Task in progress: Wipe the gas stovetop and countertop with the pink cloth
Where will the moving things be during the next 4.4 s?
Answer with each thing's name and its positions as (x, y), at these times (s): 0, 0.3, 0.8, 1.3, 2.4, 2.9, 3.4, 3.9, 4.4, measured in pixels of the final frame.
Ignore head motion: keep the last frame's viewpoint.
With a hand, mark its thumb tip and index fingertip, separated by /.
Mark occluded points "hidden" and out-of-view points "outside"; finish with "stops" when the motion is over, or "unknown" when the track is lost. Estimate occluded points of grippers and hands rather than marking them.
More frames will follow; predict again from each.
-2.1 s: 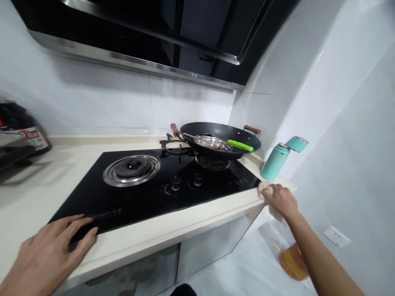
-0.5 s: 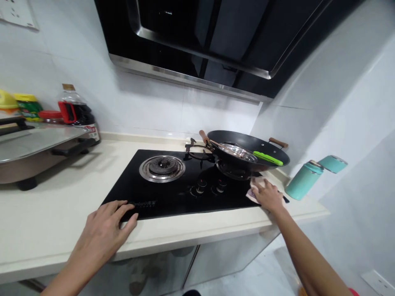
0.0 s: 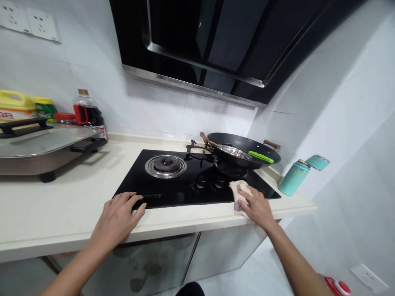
pink cloth: (241, 197) (285, 206) (202, 215) (190, 218) (88, 237) (187, 220) (192, 221) (220, 215) (264, 207)
left hand: (144, 204)/(142, 198) (144, 204)/(143, 199) (145, 203)/(144, 200) (143, 204)/(144, 204) (66, 202)/(69, 204) (75, 207)/(72, 204) (77, 205)/(72, 201) (74, 199)/(71, 199) (79, 198)/(74, 197)
right hand: (243, 200)/(240, 192) (280, 197)/(283, 195) (198, 219)/(198, 208) (193, 235)/(187, 219) (76, 248)/(67, 240) (190, 236)/(183, 222) (184, 237)/(184, 220) (219, 227)/(219, 214) (266, 219)/(262, 204)

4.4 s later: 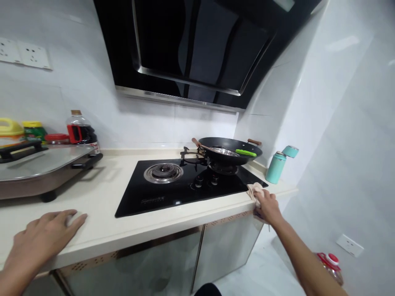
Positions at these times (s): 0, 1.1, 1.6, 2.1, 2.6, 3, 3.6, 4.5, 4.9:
pink cloth: (257, 196) (166, 209) (173, 208) (113, 232) (137, 235) (175, 226) (42, 277) (79, 265) (152, 238)
left hand: (86, 212)/(78, 214) (83, 221)/(79, 218) (84, 221)/(79, 219) (82, 217)/(79, 217) (145, 228)/(138, 209) (189, 231)/(175, 206) outside/(34, 252) (122, 279)/(102, 237) (174, 247)/(174, 227)
right hand: (260, 206)/(255, 194) (176, 216)/(165, 206) (172, 203)/(173, 195) (108, 235)/(110, 217) (181, 200)/(180, 196) (186, 206)/(186, 197) stops

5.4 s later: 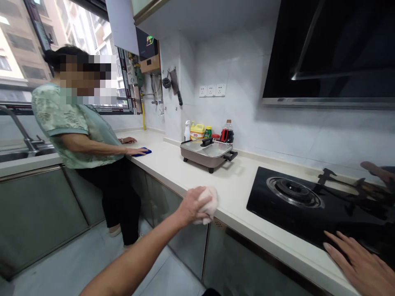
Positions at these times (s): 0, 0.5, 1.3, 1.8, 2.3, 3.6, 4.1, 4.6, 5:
pink cloth: (207, 203) (180, 191) (227, 200) (233, 175) (247, 181) (266, 200) (299, 220) (337, 207) (365, 217)
left hand: (209, 217)/(210, 199) (183, 190)/(188, 182) (235, 197)/(231, 182) (238, 170)/(234, 162) (260, 179)/(255, 172) (288, 209)/(283, 198) (328, 231)/(326, 223) (360, 214)/(357, 197) outside/(394, 215)

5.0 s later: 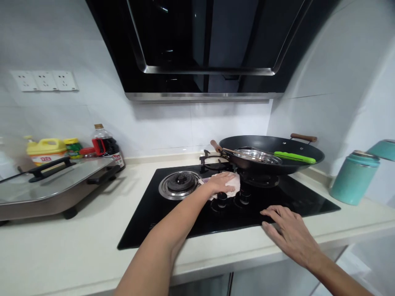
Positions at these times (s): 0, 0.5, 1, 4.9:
pink cloth: (223, 185) (205, 194) (190, 233) (145, 212)
left hand: (234, 190)/(233, 175) (215, 195)/(217, 185) (200, 244)/(206, 216) (157, 208)/(158, 196)

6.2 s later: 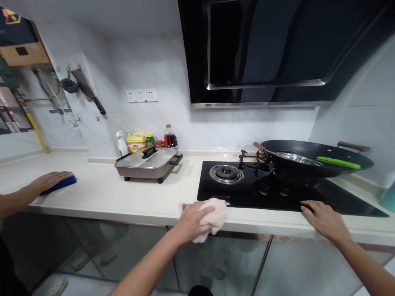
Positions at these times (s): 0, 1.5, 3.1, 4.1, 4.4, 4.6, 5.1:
pink cloth: (207, 218) (246, 217) hidden (301, 196) (302, 193) (291, 188) (274, 182)
left hand: (208, 226)/(213, 208) (252, 234)/(248, 207) (198, 199)/(197, 194) stops

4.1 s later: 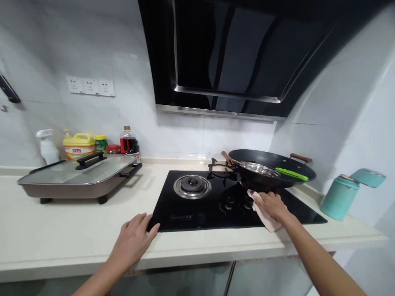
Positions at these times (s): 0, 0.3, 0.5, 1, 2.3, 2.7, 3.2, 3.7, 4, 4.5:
pink cloth: (264, 210) (265, 207) (256, 201) (241, 195) (211, 203) (215, 198) (236, 200) (233, 193) (245, 195) (264, 221)
right hand: (256, 199)/(258, 195) (267, 208)/(264, 195) (259, 199)/(253, 190) (245, 194)/(240, 189) (215, 209)/(210, 200) (220, 204)/(216, 196) (240, 208)/(238, 199) (234, 193)/(236, 188) (245, 194)/(244, 193) (265, 220)/(267, 221)

